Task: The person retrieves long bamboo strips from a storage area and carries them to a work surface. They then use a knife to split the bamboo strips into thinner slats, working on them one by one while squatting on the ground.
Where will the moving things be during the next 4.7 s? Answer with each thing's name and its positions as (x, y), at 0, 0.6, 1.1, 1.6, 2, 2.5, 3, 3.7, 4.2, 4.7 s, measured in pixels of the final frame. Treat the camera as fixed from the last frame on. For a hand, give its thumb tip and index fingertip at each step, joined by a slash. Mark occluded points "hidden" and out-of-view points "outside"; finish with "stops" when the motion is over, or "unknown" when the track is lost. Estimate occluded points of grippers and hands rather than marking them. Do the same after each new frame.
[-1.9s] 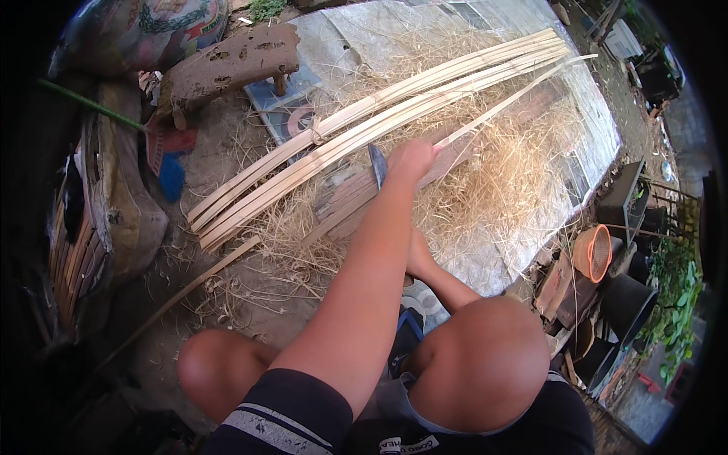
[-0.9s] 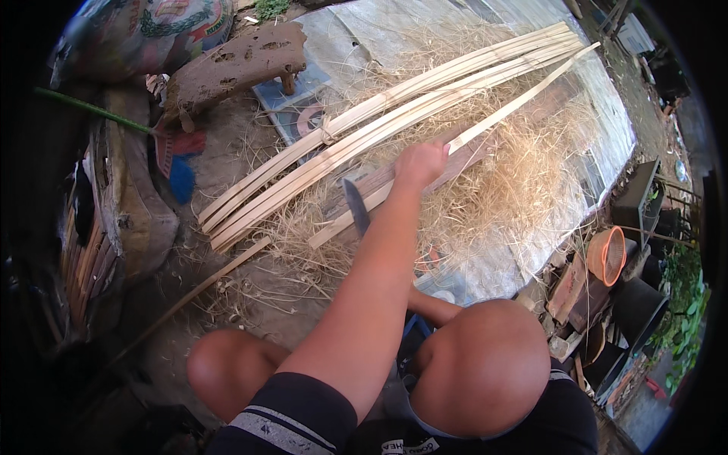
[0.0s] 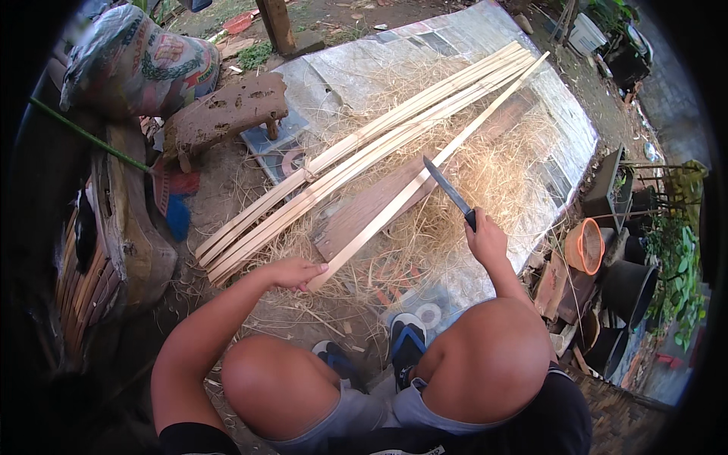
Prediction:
knife with black handle: (452, 193) (357, 259) (446, 188) (417, 195) (431, 188) (351, 269) (390, 215) (360, 236) (339, 282) (344, 274)
long bamboo strip: (427, 173) (432, 164) (430, 170) (418, 167) (416, 166) (424, 164) (414, 176) (402, 175) (407, 180) (402, 190)
left hand: (324, 262)/(314, 276) (304, 277)/(304, 288) (297, 287)/(292, 290) (303, 283)/(302, 294) (300, 284)/(304, 296) (298, 282)/(301, 294) (300, 294)/(290, 297) (298, 295)/(297, 304) (274, 305)/(277, 322) (300, 288)/(289, 290)
right hand: (466, 224)/(475, 214) (396, 261)/(408, 251) (437, 217)/(448, 219) (417, 231)/(429, 228) (425, 220)/(437, 219) (389, 267)/(394, 251) (411, 238)/(422, 230) (392, 253)/(403, 243) (379, 280)/(386, 265) (378, 278)/(388, 262)

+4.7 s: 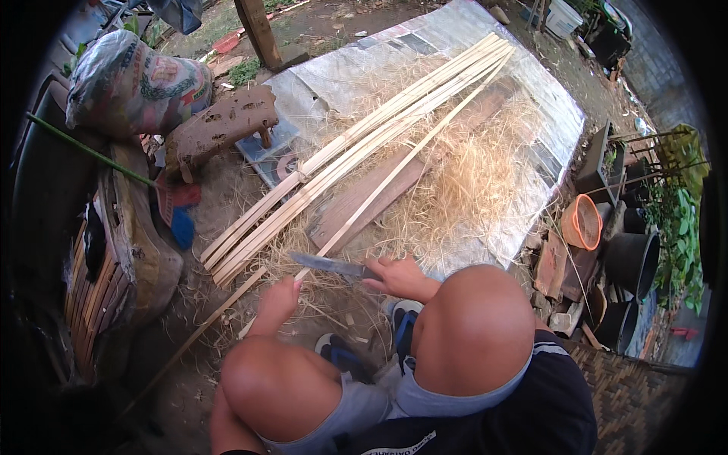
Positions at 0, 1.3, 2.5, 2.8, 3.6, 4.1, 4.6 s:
knife with black handle: (337, 267) (387, 203) (341, 264) (366, 219) (342, 264) (355, 223) (393, 197)
long bamboo strip: (384, 184) (375, 185) (389, 176) (376, 186) (360, 209) (346, 216) (347, 219)
left hand: (296, 285)/(287, 289) (270, 311)/(276, 319) (281, 304)/(285, 321) (273, 306)/(277, 320) (295, 292)/(286, 295) (283, 297)/(277, 304) (282, 292)/(283, 312)
right hand: (370, 268)/(378, 253) (391, 240)/(399, 232) (385, 237)/(394, 231) (387, 240)/(396, 232) (379, 253)/(386, 240) (388, 234)/(396, 226) (396, 231)/(406, 224)

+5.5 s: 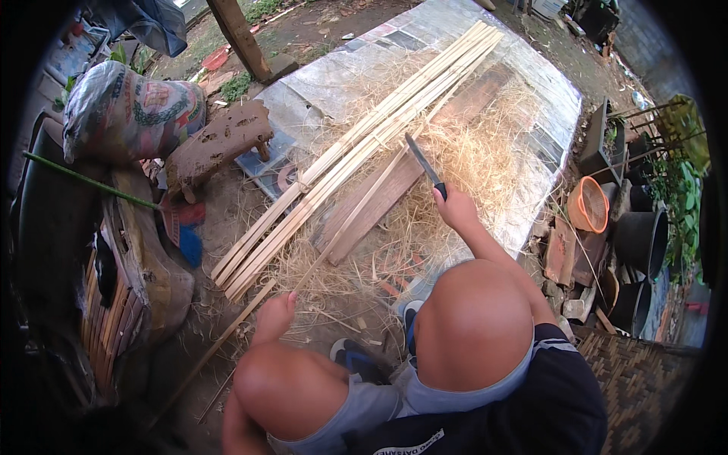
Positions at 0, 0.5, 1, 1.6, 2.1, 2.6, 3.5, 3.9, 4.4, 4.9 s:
knife with black handle: (428, 167) (351, 252) (428, 167) (396, 189) (381, 216) (409, 187) (426, 166) (383, 210) (363, 233) (369, 235)
long bamboo strip: (341, 232) (351, 229) (346, 235) (346, 234) (344, 240) (338, 247) (336, 250) (338, 244) (332, 251) (337, 252)
left hand: (297, 294)/(292, 302) (303, 296)/(301, 306) (288, 319)/(285, 326) (283, 323)/(276, 327) (285, 325)/(278, 331) (281, 328)/(281, 340) (287, 312)/(286, 327) (283, 311)/(283, 333) (278, 323)/(281, 334) (297, 313)/(290, 315)
right hand: (427, 196)/(438, 196) (384, 247)/(392, 235) (434, 191)/(444, 192) (414, 211)/(424, 203) (404, 228)/(412, 223) (413, 215)/(423, 209) (427, 197)/(439, 197) (399, 232)/(409, 226) (391, 248)/(397, 237) (397, 253)/(402, 239)

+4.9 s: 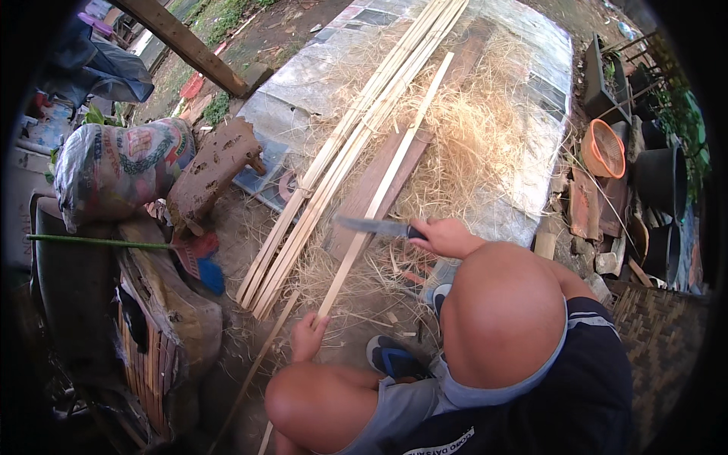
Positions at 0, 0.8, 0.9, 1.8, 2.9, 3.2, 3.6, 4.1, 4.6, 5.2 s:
knife with black handle: (381, 227) (419, 166) (428, 152) (374, 247) (379, 237) (418, 148) (403, 186) (376, 230) (418, 171) (404, 181)
long bamboo strip: (354, 250) (351, 249) (351, 250) (337, 269) (339, 272) (339, 266) (338, 266) (323, 292) stops
left hand: (326, 320)/(320, 322) (300, 344)/(297, 347) (296, 347)/(294, 350) (300, 355)/(300, 362) (310, 339)/(305, 340) (309, 320)/(314, 337) (302, 326)/(306, 347) (284, 347)/(292, 362) (324, 297)/(323, 306) (321, 307)/(313, 315)
right hand: (414, 241)/(416, 225) (437, 191)/(446, 183) (445, 177)/(456, 171) (413, 242)/(416, 227) (420, 229)/(426, 214) (429, 179)/(441, 175) (418, 213)/(427, 207) (416, 225)/(423, 211) (432, 197)/(442, 191) (428, 204)/(438, 196)

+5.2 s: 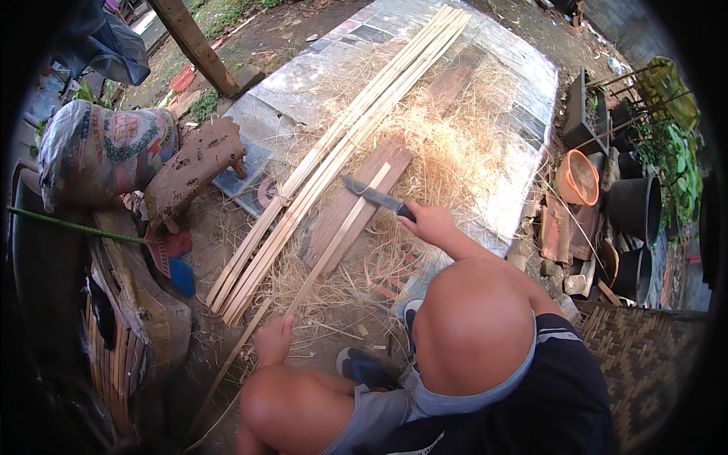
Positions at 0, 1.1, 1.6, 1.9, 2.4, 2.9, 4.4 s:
knife with black handle: (379, 198) (341, 259) (337, 286) (344, 258) (413, 183) (406, 183) (416, 192)
long bamboo strip: (293, 307) (295, 309) (293, 312) (285, 315) (284, 323) (292, 308) (233, 356)
left hand: (289, 318)/(282, 326) (290, 319)/(287, 327) (281, 321)/(284, 337) (274, 325)/(278, 344) (268, 338)/(272, 350) (295, 307)/(296, 321) (233, 355)/(229, 368)
right hand: (401, 222)/(411, 214) (376, 259)/(384, 248) (373, 276)/(379, 263) (386, 260)/(389, 245) (418, 213)/(425, 204) (407, 212)/(414, 213) (429, 218)/(436, 206)

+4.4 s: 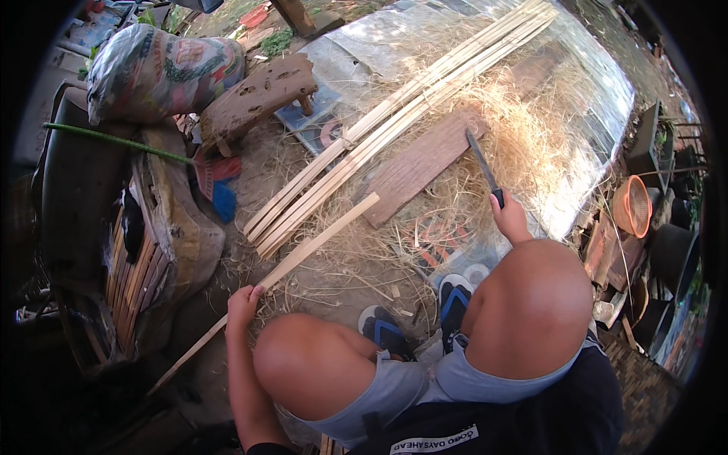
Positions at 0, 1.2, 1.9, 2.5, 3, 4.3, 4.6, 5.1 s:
knife with black handle: (486, 168) (488, 170) (482, 175) (390, 192) (415, 173) (380, 206) (383, 202) (350, 266)
long bamboo strip: (264, 284) (245, 295) stops
long bamboo strip: hidden (413, 110) (454, 69) (459, 128) (457, 135) (453, 127) stops
left hand: (261, 285)/(253, 298) (286, 220)/(278, 219) (310, 178)/(309, 193) (439, 162)/(421, 154) (454, 143)/(445, 143) (449, 140)/(436, 142) (451, 138)/(437, 141) (446, 141)/(432, 142)
right hand: (492, 198)/(502, 189) (495, 201)/(503, 194) (474, 208)/(485, 201) (410, 248)/(411, 230) (419, 244)/(420, 229) (401, 258)/(402, 233) (402, 273)/(400, 250) (387, 294)/(381, 273)

